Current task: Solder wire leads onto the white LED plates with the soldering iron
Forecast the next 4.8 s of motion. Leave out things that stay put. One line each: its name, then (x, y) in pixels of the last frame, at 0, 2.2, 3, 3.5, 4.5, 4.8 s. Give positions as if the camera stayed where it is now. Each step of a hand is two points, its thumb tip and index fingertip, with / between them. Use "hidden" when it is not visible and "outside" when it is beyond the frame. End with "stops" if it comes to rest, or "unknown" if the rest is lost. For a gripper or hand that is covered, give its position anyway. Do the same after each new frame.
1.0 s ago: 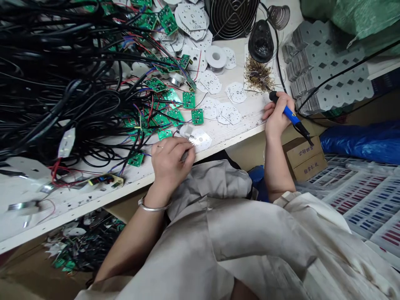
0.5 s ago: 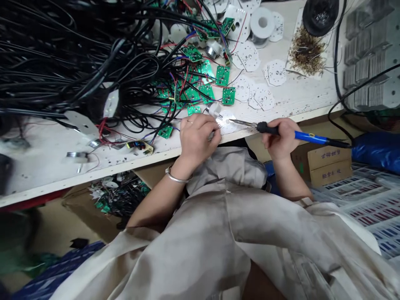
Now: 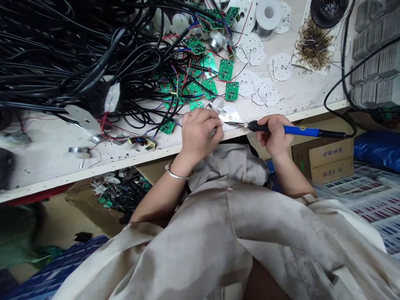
blue soldering iron: (283, 129) (234, 119) (235, 125) (231, 126) (219, 127) (200, 112)
white octagonal LED plate: (230, 118) (65, 103) (73, 103) stops
white octagonal LED plate: hidden (223, 121) (220, 126) (217, 123) (212, 126) (214, 124)
left hand: (219, 125)/(220, 128) (83, 125)/(95, 129) (186, 130)/(181, 121) (180, 129)/(170, 125) (176, 137)/(172, 140) (178, 137)/(177, 139)
right hand: (273, 116)/(258, 125) (217, 129)/(223, 111) (229, 127)/(219, 119) (227, 128)/(217, 120) (206, 133)/(199, 118) (202, 117)/(181, 102)

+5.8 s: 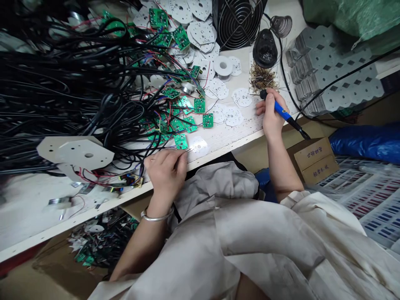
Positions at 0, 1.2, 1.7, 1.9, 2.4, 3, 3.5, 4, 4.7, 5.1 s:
blue soldering iron: (277, 107) (211, 156) (237, 156) (235, 156) (239, 155) (217, 157) (235, 157) (233, 156) (219, 156) (219, 155)
left hand: (185, 154)/(186, 155) (189, 154)/(190, 158) (188, 155)/(189, 160) (188, 155)/(189, 161) (189, 154)/(189, 160) (188, 152)/(192, 155) (188, 153)/(191, 156) (188, 152)/(191, 156) (193, 152)/(196, 154) (72, 193)/(71, 187)
right hand: (271, 93)/(264, 90) (205, 161)/(198, 149) (229, 149)/(220, 151) (225, 149)/(218, 152) (229, 147)/(220, 150) (210, 165)/(204, 153) (224, 151)/(217, 152) (223, 149)/(217, 151) (212, 163)/(209, 153) (213, 162)/(210, 151)

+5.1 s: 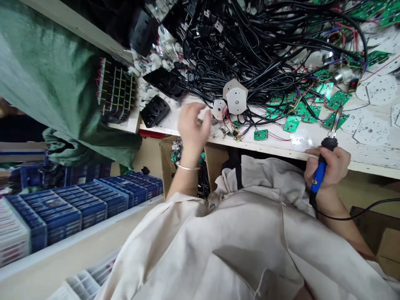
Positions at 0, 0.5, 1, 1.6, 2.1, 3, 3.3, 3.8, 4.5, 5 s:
blue soldering iron: (324, 158) (321, 156) (317, 156) (313, 156) (312, 155) (323, 159) (359, 178) (352, 174) outside outside
small round motor with wires: (204, 115) (202, 119) (200, 123) (282, 140) (278, 134) (273, 125) stops
left hand: (212, 117)/(212, 112) (202, 125)/(206, 123) (192, 110)/(189, 116) (295, 131)/(289, 130) (306, 119)/(295, 122) (284, 138)/(283, 141) (282, 138)/(281, 143) (282, 139)/(282, 143) (284, 139)/(284, 142) (288, 140)/(284, 142)
right hand: (308, 160)/(319, 148) (307, 156)/(316, 145) (304, 156)/(310, 146) (304, 155)/(304, 143) (304, 154)/(304, 143) (315, 158)/(311, 146) (354, 163)/(332, 159) (342, 157)/(323, 156) outside/(393, 161) outside

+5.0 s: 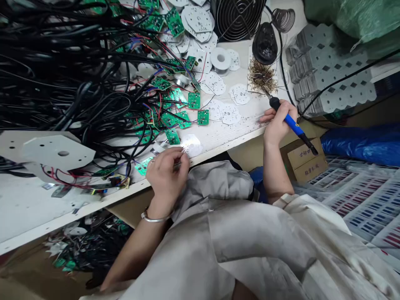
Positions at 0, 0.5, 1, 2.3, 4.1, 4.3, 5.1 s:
blue soldering iron: (286, 117) (287, 112) (281, 128) (232, 147) (236, 132) (220, 152) (213, 156)
white octagonal LED plate: (191, 146) (191, 146) (191, 146) (191, 146) hidden (35, 195) (35, 195)
white octagonal LED plate: hidden hidden hidden hidden (221, 129) (201, 143) (199, 146)
small green circuit board with leads: (173, 137) (173, 137) (173, 137) (173, 137) (173, 137) (173, 137) (172, 165)
right hand: (290, 100)/(278, 104) (289, 96)/(279, 96) (278, 113)/(264, 118) (219, 138)/(218, 145) (225, 139)/(225, 124) (211, 157)/(203, 151) (205, 158)/(197, 151)

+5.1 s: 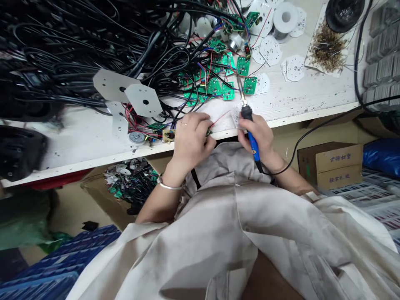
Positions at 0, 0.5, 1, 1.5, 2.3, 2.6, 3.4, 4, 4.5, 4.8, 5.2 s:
blue soldering iron: (249, 131) (245, 115) (278, 134) (279, 132) (275, 126) (275, 126) (329, 114) (351, 96) (352, 93) (307, 119) (274, 127)
left hand: (212, 134)/(216, 125) (218, 122)/(220, 121) (221, 119)/(223, 123) (219, 119)/(220, 124) (219, 117)/(220, 123) (219, 118)/(219, 123) (219, 118)/(219, 122) (222, 116)/(222, 115) (223, 117)/(225, 118) (220, 116)/(221, 119) (221, 117)/(221, 120)
right hand: (241, 130)/(235, 122) (235, 121)/(232, 105) (273, 134)/(263, 119) (273, 120)/(260, 124) (270, 113)/(257, 120) (268, 112)/(256, 119) (336, 98)/(312, 99) (357, 74)/(347, 80) (357, 72)/(350, 77) (307, 102)/(294, 109) (264, 115)/(260, 122)

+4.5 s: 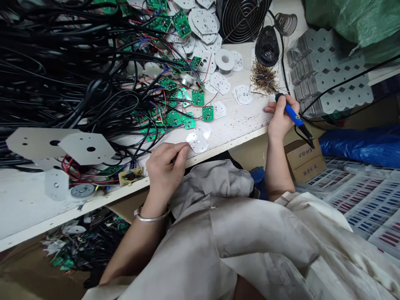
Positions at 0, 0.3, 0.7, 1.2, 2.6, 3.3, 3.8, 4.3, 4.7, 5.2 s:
blue soldering iron: (288, 109) (260, 136) (236, 148) (234, 148) (219, 153) (221, 153) (221, 149) (218, 150) (218, 150) (244, 153)
small white round motor with wires: hidden hidden hidden hidden hidden hidden outside (94, 160) (152, 129) (160, 134)
left hand: (186, 148)/(190, 148) (185, 146)/(187, 148) (186, 147)/(187, 149) (188, 146)/(188, 147) outside (17, 184)/outside outside (103, 148)/(112, 150) (193, 143)/(194, 144) (191, 145)/(194, 146)
right hand: (285, 95)/(283, 97) (255, 124)/(249, 129) (224, 140)/(223, 145) (224, 141)/(222, 146) (213, 155)/(209, 149) (212, 155)/(208, 147) (212, 152)/(208, 140) (208, 151)/(203, 141) (208, 151)/(203, 141) (235, 146)/(227, 147)

